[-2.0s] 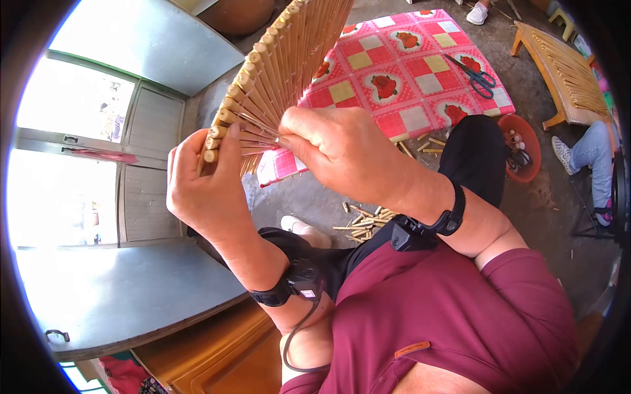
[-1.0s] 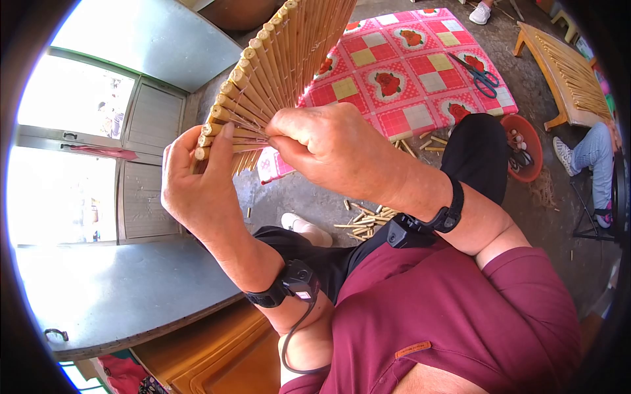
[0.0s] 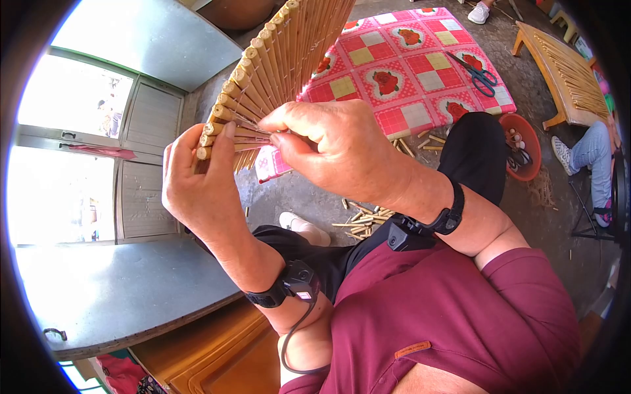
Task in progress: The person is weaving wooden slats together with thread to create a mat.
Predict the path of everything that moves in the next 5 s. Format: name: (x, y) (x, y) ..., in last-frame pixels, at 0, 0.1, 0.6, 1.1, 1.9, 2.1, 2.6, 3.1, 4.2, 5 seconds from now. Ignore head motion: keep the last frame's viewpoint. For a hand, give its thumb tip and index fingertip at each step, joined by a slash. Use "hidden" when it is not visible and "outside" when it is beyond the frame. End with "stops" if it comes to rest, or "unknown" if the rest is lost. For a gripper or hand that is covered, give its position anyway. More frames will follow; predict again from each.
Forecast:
woven wooden slat mat: (283, 64) (286, 63) (302, 62) (308, 63) (313, 64) (313, 61) (319, 72) (328, 106) (327, 112) (329, 116)
metal needle with thread: (252, 130) (256, 126) (275, 136) (299, 145) (300, 136) (301, 135) (302, 130) hidden hidden hidden
left hand: (225, 130)/(208, 129) (231, 130)/(211, 129) (260, 147)/(238, 139) (275, 159)/(251, 147) (293, 161)/(272, 150) (295, 160)/(274, 148) (309, 165)/(297, 149) (318, 198)/(286, 181) (330, 179)/(335, 173) (323, 175)/(329, 170)
right hand: (279, 139)/(274, 125) (282, 136)/(269, 124) (308, 145)/(298, 136) (321, 155)/(309, 148) (324, 157)/(315, 148) (326, 154)/(317, 145) (325, 158)/(328, 148) (372, 153)/(371, 154) (342, 174)/(337, 173) (331, 161)/(334, 164)

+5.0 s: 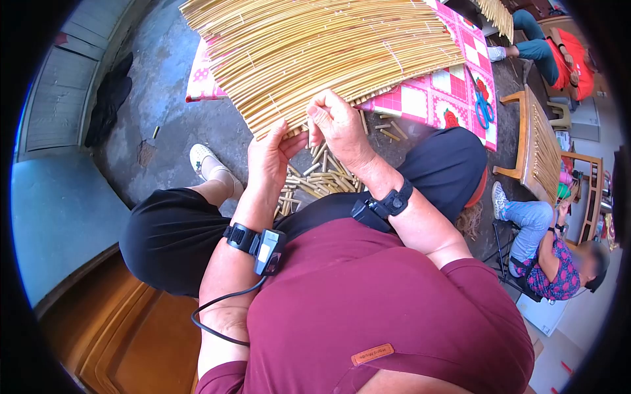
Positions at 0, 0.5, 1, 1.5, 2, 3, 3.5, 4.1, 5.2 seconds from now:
woven wooden slat mat: (320, 51) (321, 51) (320, 51) (321, 50) (327, 26) (319, 36) stops
blue-handled scissors: (480, 100) (480, 100) (480, 100) (480, 100) (480, 100) (482, 102) (374, 136) (335, 136) (479, 64)
metal needle with thread: hidden hidden hidden hidden hidden (307, 139) hidden hidden (344, 157)
left hand: (281, 121)/(288, 115) (282, 120)/(286, 115) (279, 119)/(285, 115) (274, 121)/(301, 122) (269, 108)/(287, 112) (295, 126)/(300, 129) (296, 138)/(302, 138) (300, 139)/(306, 139) (342, 143)/(343, 134)
right hand: (308, 108)/(309, 113) (313, 122)/(312, 118) (314, 125)/(314, 121) (317, 103)/(318, 104) (388, 97)/(392, 79) (485, 109)/(485, 96) (371, 146)/(368, 148) (332, 146)/(339, 149) (467, 72)/(476, 66)

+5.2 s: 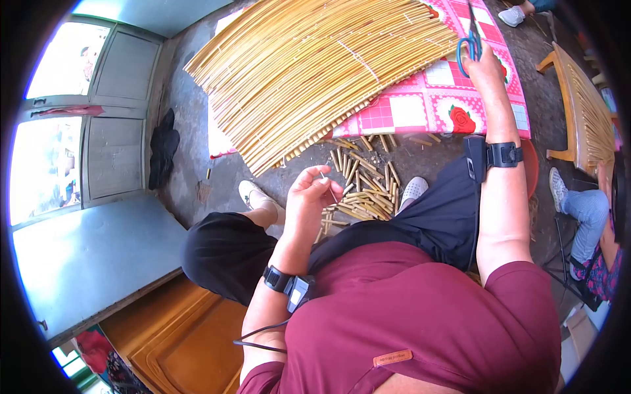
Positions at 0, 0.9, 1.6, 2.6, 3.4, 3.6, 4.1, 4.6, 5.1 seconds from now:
woven wooden slat mat: (311, 69) (311, 69) (311, 69) (327, 43) (341, 34) (346, 25) (350, 22) (369, 38) (380, 31)
blue-handled scissors: (472, 37) (498, 74) stops
metal needle with thread: (330, 190) (377, 147) hidden hidden hidden hidden hidden hidden hidden
left hand: (325, 178)/(328, 168) (364, 149)/(362, 149) (288, 114)/(294, 121) (327, 133)/(311, 95) (395, 127)/(381, 80) (409, 114)/(395, 71) (354, 67)/(335, 41) (397, 81)/(364, 52) (444, 53)/(442, 27)
right hand: (462, 53)/(471, 41) (388, 157)/(381, 143) (387, 153)/(386, 151) (422, 114)/(423, 114) (461, 66)/(462, 66) (444, 75)/(444, 75) (405, 127)/(405, 123) (436, 142)/(430, 138) (455, 161)/(450, 157)

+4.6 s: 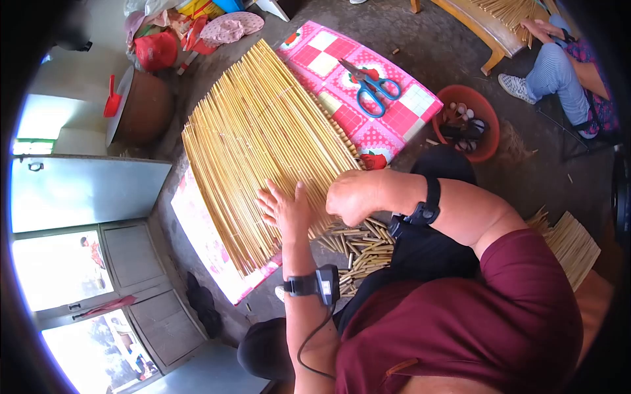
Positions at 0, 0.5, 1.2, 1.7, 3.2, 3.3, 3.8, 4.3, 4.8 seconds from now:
woven wooden slat mat: (264, 156) (265, 147) (268, 142) (268, 147) (268, 147) (268, 147) (276, 144) (275, 154) (251, 199)
metal needle with thread: hidden hidden hidden hidden (503, 49) (500, 73) (485, 132) (476, 155) (492, 121)
left hand: (299, 183)/(264, 180) (314, 122)/(295, 103) (303, 106)/(295, 97) (304, 108)/(300, 101) (321, 106)/(305, 98) (320, 106)/(301, 92) (317, 115)/(299, 97) (321, 170)/(313, 140) (315, 215)/(299, 198)
right hand: (348, 216)/(346, 212) (355, 236)/(352, 233) (344, 228)/(343, 229) (346, 225)/(344, 227) (497, 65)/(489, 64) (505, 84)/(498, 82) (480, 156)/(480, 156) (475, 158)/(474, 160) (489, 130)/(486, 128)

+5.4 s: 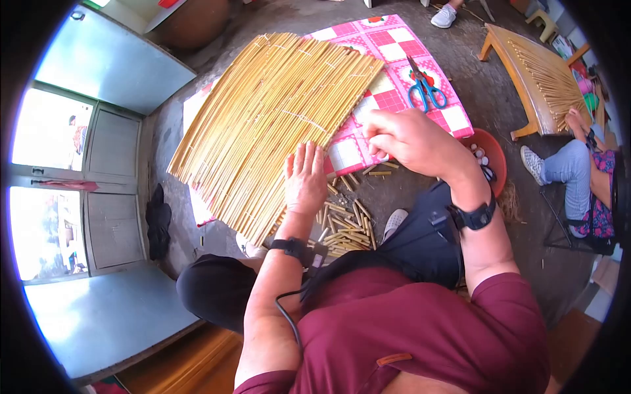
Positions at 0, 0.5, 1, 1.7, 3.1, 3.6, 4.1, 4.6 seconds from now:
woven wooden slat mat: (271, 123) (260, 130) (259, 128) (263, 131) stops
left hand: (320, 170)/(318, 148) (276, 185)/(272, 174) (276, 152)/(278, 155) (298, 198)/(277, 176) (281, 203)/(272, 183) (291, 182)/(271, 165) (289, 178)/(273, 164) (285, 178)/(272, 163)
right hand: (376, 140)/(375, 136) (342, 148)/(344, 146) (309, 148)/(309, 148) (308, 175)/(302, 167) (310, 173)/(301, 165) (303, 170)/(302, 166) (305, 166)/(299, 161) (297, 153)/(293, 144)

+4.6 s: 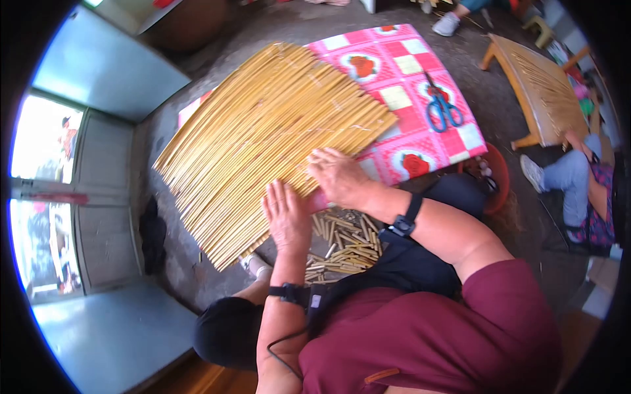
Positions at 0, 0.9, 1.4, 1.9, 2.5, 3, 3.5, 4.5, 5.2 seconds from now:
left hand: (300, 200)/(286, 184) (281, 142)/(253, 134) (282, 142)/(253, 134) (283, 143)/(259, 131) (284, 140)/(256, 125) unknown
right hand: (317, 176)/(311, 165) (319, 158)/(316, 156) (307, 127)/(306, 124) (306, 131)/(304, 119) (309, 130)/(304, 118) (309, 127)/(305, 118) (307, 124)/(304, 118) (301, 124)/(301, 118) (303, 124)/(299, 115)

